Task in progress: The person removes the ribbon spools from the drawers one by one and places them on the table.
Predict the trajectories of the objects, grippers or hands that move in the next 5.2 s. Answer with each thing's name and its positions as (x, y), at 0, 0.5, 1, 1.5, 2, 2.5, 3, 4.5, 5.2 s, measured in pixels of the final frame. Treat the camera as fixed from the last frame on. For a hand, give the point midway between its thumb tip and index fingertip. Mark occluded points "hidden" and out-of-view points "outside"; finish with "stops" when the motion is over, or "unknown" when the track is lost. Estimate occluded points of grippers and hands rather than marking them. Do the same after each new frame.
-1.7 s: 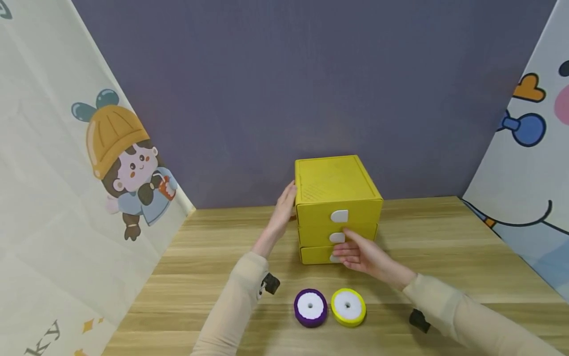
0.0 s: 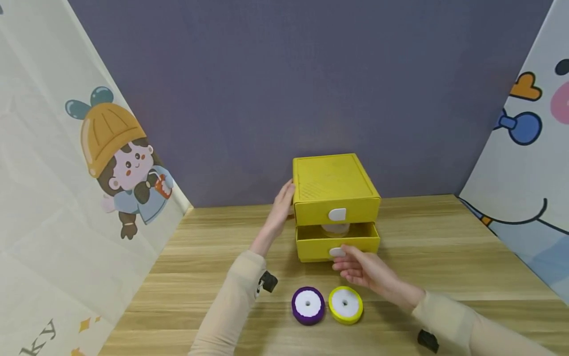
yellow middle drawer with white tab: (337, 244) (339, 249) (340, 256) (341, 261) (341, 268) stops
white ribbon spool: (335, 228) (335, 228) (335, 228) (335, 228) (335, 228) (335, 228) (335, 228) (338, 255) (342, 256)
right hand: (340, 253) (342, 263) (344, 273) (347, 286) (347, 298) (350, 304) (350, 307) (338, 258) (342, 257)

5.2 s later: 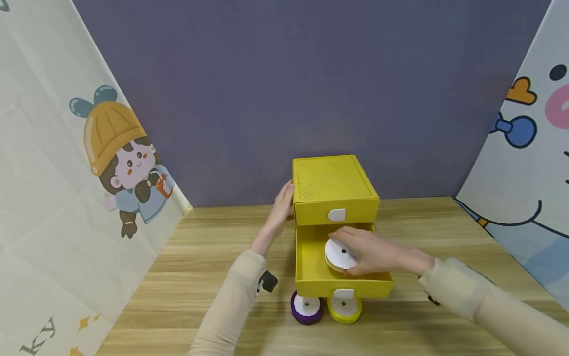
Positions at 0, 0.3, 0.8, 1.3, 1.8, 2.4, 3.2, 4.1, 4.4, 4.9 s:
white ribbon spool: (342, 253) (349, 248) (376, 232) (404, 235) (419, 252) (415, 277) (402, 294) stops
right hand: (341, 256) (346, 251) (374, 235) (402, 237) (417, 255) (413, 282) (399, 299) (395, 301) (395, 302) (390, 318)

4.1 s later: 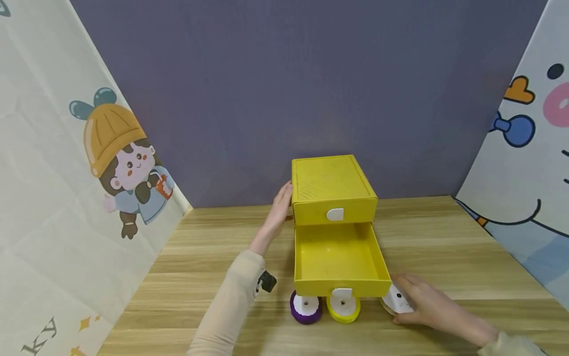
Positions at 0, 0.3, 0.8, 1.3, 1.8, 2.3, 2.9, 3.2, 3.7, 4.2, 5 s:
yellow middle drawer with white tab: (340, 268) (340, 268) (340, 268) (340, 268) (338, 268) (338, 268) (340, 261) (339, 255) (336, 245) (335, 239) (333, 235)
right hand: (394, 301) (394, 301) (388, 317) (382, 326) (348, 306) (346, 300) (347, 284) (345, 272) (341, 254) (339, 245) (338, 240)

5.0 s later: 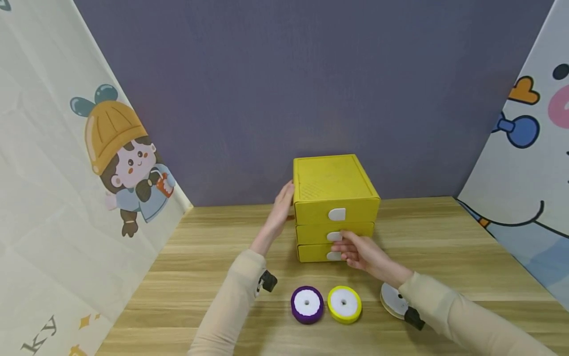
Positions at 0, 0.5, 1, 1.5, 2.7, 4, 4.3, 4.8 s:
yellow bottom drawer with white tab: (332, 253) (332, 253) (332, 252) (332, 254) (334, 263) (335, 269) stops
right hand: (339, 240) (342, 256) (341, 259) (339, 260) (345, 276) (348, 286) stops

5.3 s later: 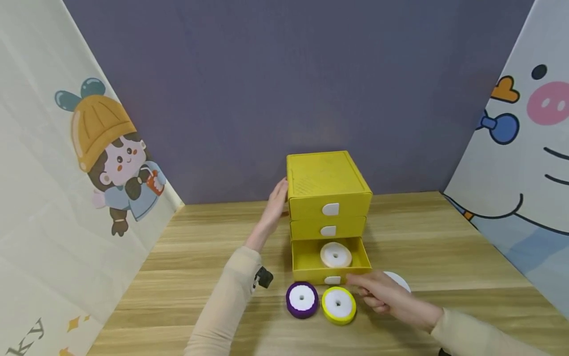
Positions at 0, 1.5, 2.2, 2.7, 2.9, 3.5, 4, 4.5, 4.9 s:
cream ribbon spool: (336, 255) (337, 257) (337, 258) (337, 262) (338, 261) (342, 257) (350, 252) (370, 272) (389, 300)
right hand: (352, 286) (335, 260) (338, 260) (340, 264) (340, 264) (344, 260) (350, 256) (371, 275) (388, 305)

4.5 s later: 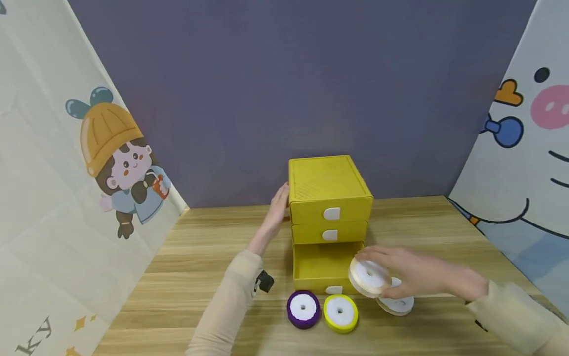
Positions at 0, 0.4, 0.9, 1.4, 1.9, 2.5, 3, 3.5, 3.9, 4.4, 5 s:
yellow bottom drawer with white tab: (333, 273) (333, 273) (333, 273) (333, 273) (333, 273) (333, 273) (332, 272) (332, 272) (332, 270) (331, 265) (329, 259)
cream ribbon spool: (370, 276) (388, 304) (386, 336) (383, 341) stops
right hand: (371, 279) (388, 309) (386, 341) (382, 348) (383, 344) (358, 299) (350, 294) (345, 293) (343, 289) (342, 281) (338, 269)

